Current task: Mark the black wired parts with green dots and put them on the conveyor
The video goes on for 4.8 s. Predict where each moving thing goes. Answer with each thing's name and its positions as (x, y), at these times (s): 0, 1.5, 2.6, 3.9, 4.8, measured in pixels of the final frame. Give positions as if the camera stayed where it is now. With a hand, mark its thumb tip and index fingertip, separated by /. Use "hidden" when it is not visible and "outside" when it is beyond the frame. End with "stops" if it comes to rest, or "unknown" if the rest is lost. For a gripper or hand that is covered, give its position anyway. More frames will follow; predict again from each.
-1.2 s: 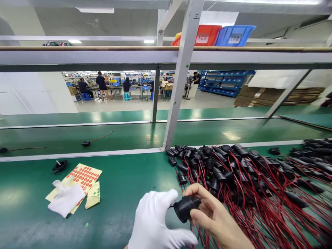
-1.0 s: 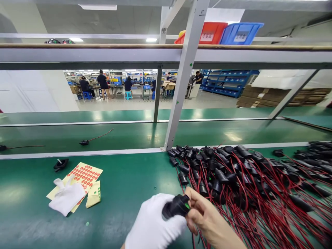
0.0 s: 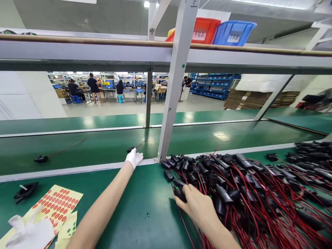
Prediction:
black pump with red wire: (179, 194) outside outside hidden (62, 168)
black pump with red wire: (169, 176) (169, 176) (169, 176) (166, 168) outside
right hand: (177, 194)/(183, 197) outside outside (165, 172)/(171, 173) outside

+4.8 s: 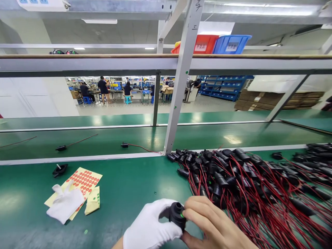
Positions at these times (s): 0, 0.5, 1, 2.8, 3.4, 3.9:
black pump with red wire: (177, 215) (175, 204) (178, 209) hidden (73, 147) (73, 147)
black pump with red wire: (183, 173) (183, 173) (183, 173) (182, 169) (169, 204) (155, 207)
left hand: (181, 231)/(184, 221) (166, 191)/(187, 220) (188, 223)/(181, 207) unknown
right hand: (187, 220)/(176, 217) (177, 207)/(179, 201) (184, 228)/(179, 193) (180, 167)/(183, 167) (179, 209)/(172, 196) (172, 208)/(168, 199)

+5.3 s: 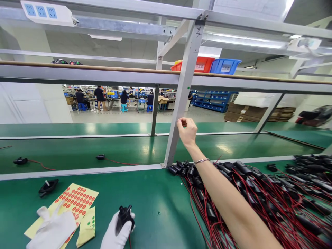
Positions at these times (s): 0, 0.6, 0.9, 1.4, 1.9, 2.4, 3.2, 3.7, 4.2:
black pump with red wire: hidden (146, 239) (147, 245) outside (159, 247) (168, 248) (169, 246) (172, 239) (181, 242)
right hand: (176, 120)/(177, 117) (164, 230)/(169, 238) (171, 233)/(171, 244) (181, 243)/(173, 240) (186, 248)/outside unknown

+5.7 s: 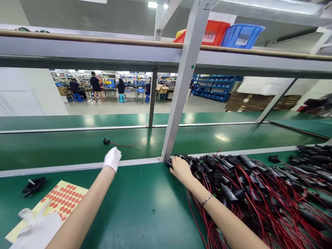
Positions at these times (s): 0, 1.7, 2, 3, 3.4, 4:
black pump with red wire: (169, 163) outside outside outside (102, 209) (43, 160)
left hand: (121, 142)/(123, 141) outside (168, 233)/outside outside unknown
right hand: (167, 165)/(168, 159) outside outside/(177, 236) outside (198, 172)/(200, 176) (186, 161)/(188, 164)

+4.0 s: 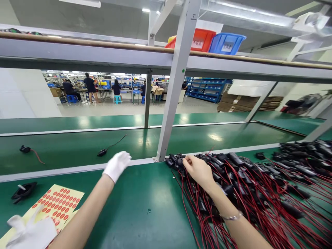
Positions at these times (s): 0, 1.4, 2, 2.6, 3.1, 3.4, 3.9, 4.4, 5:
black pump with red wire: (181, 163) outside (178, 248) (182, 245) (106, 142) (88, 148) outside stops
black pump with red wire: hidden hidden hidden hidden hidden (176, 165) (180, 222) outside hidden
left hand: (133, 153)/(138, 155) outside outside outside/(181, 241) (112, 135)/(114, 136) unknown
right hand: (180, 160)/(182, 163) outside outside/(174, 228) outside/(183, 237) (186, 168)/(188, 172) (172, 166)/(174, 162) (186, 208)/(183, 215) outside/(196, 248) outside/(183, 244)

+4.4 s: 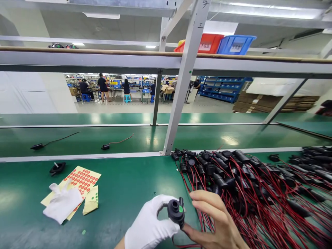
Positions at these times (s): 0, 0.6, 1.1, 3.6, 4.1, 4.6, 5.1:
black pump with red wire: (176, 212) (178, 205) (175, 196) (98, 147) stops
black pump with red wire: hidden hidden hidden (168, 213) (172, 234) (171, 222) (170, 206)
left hand: (181, 222)/(178, 209) (183, 212)/(185, 221) (169, 194)/(186, 214) (175, 230)/(171, 198) outside (179, 231)/(189, 234) (163, 195)/(186, 209)
right hand: (186, 215)/(190, 204) (179, 224)/(181, 204) (178, 212)/(177, 196) (173, 221)/(171, 209) unknown

